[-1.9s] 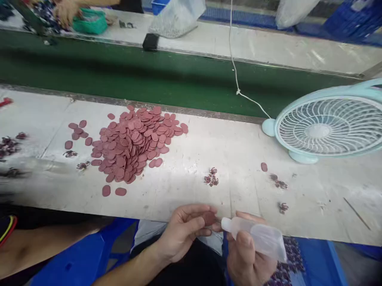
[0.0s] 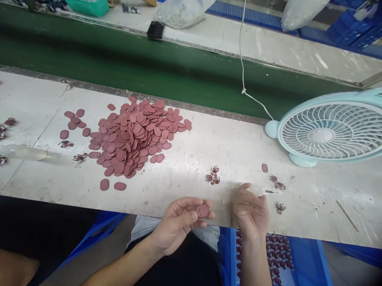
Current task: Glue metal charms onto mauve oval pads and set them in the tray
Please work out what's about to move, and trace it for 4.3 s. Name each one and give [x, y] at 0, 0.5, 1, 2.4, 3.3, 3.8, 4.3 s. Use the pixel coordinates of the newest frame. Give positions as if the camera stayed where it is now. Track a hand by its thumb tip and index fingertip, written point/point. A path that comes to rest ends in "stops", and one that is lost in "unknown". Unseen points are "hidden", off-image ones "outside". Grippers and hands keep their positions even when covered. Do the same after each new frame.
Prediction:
mauve oval pad: [202, 211] [190, 203] [198, 211] [203, 211] [211, 209] [211, 207] [220, 214]
small metal charm: hidden [214, 180] [220, 216] [209, 209] [218, 208] [218, 207] [226, 214]
left hand: [200, 213]/[202, 202] [187, 205]/[191, 196] [195, 218]/[195, 204] [203, 216]/[203, 217] [185, 207]/[188, 198] [129, 187]/[123, 172] [167, 201]/[166, 177]
right hand: [260, 190]/[257, 181] [219, 189]/[215, 180] [223, 219]/[222, 212] [208, 216]/[207, 209] [221, 210]/[220, 206] [221, 209]/[217, 205] [232, 217]/[225, 213]

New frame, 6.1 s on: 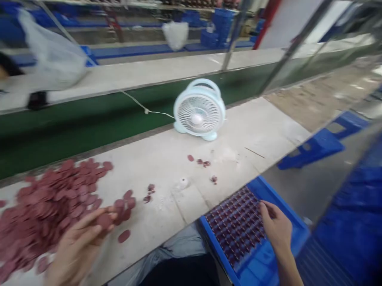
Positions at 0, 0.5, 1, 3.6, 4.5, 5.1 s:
translucent glue bottle: [181, 187] [186, 184] [163, 207] [186, 209] [188, 179] [188, 179]
mauve oval pad: hidden [130, 232] [133, 234] [130, 235] [110, 241] [117, 244]
small metal charm: hidden [147, 198] [147, 198] [147, 198] [149, 197] [126, 238]
right hand: [257, 204]/[256, 203] [187, 175]/[178, 177] [159, 200]/[146, 210] [161, 210]/[162, 204] [143, 201]/[151, 200] [129, 243]/[119, 238]

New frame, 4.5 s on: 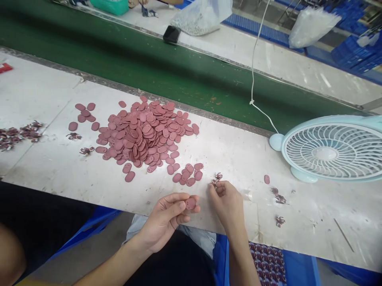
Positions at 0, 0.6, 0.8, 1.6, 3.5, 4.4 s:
translucent glue bottle: [247, 195] [247, 195] [247, 195] [247, 195] [247, 195] [272, 221]
mauve oval pad: [190, 203] [200, 214] [203, 215] [204, 214] hidden hidden
small metal charm: [214, 184] [211, 217] [209, 214] [211, 212] hidden hidden
mauve oval pad: [182, 196] [182, 196] [182, 196] [182, 196] [178, 198] [207, 218]
left hand: [186, 202]/[189, 198] [199, 216]/[197, 212] [201, 220]/[198, 217] [203, 216]/[204, 224] [183, 196]/[176, 188] [204, 220]/[208, 211]
right hand: [210, 184]/[214, 188] [212, 224]/[208, 212] [209, 223]/[205, 209] [209, 218]/[206, 213] [292, 283]/[294, 285] [289, 222]/[262, 210]

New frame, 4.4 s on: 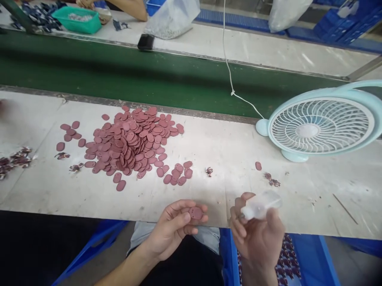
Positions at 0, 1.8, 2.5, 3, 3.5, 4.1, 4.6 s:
translucent glue bottle: [261, 206] [262, 223] [246, 195] [239, 183] stops
mauve oval pad: [195, 213] [194, 217] [179, 207] [181, 209] [188, 217] [189, 216] [195, 213]
small metal charm: [209, 171] [209, 171] [209, 171] [206, 211] [195, 214] [196, 213] [200, 209]
left hand: [192, 216]/[196, 206] [195, 222]/[198, 209] [179, 208]/[183, 199] [181, 213]/[183, 204] [188, 222]/[187, 214] [189, 219]/[189, 224] [192, 216]/[192, 220]
right hand: [272, 203]/[247, 196] [249, 223]/[230, 214] [212, 181]/[200, 173] [205, 215]/[204, 204] [196, 223]/[192, 213] [195, 219]/[194, 214] [200, 213]/[198, 208]

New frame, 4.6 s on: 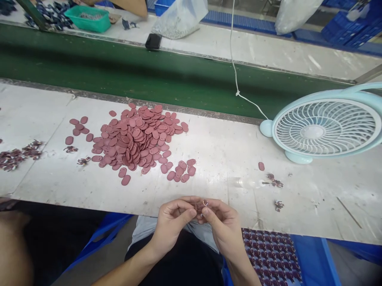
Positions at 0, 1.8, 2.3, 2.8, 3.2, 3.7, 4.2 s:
translucent glue bottle: [245, 183] [245, 183] [245, 183] [245, 183] [254, 184] [235, 213] [231, 213]
mauve oval pad: hidden hidden [176, 194] [189, 208] [183, 206] [190, 206] [190, 206]
right hand: [204, 209]/[202, 204] outside [301, 280]/[303, 284] [266, 198]/[240, 186] [255, 179]/[249, 177] [225, 209]/[221, 198] [217, 209]/[217, 199]

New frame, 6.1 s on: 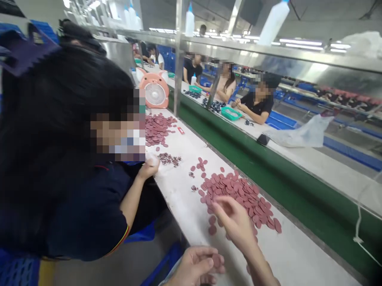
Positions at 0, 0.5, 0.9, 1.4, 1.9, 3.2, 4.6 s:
mauve oval pad: [216, 261] [184, 248] [187, 250] outside outside outside outside
bunch of metal charms: hidden [169, 160] [178, 167] [306, 275] outside outside outside
left hand: [215, 261]/[218, 256] [151, 135]/[158, 136] [188, 252]/[192, 247] [221, 285]/[222, 279] outside outside outside
right hand: [216, 204]/[214, 202] [168, 166]/[170, 160] [174, 173]/[178, 169] [294, 259]/[287, 262] outside outside outside

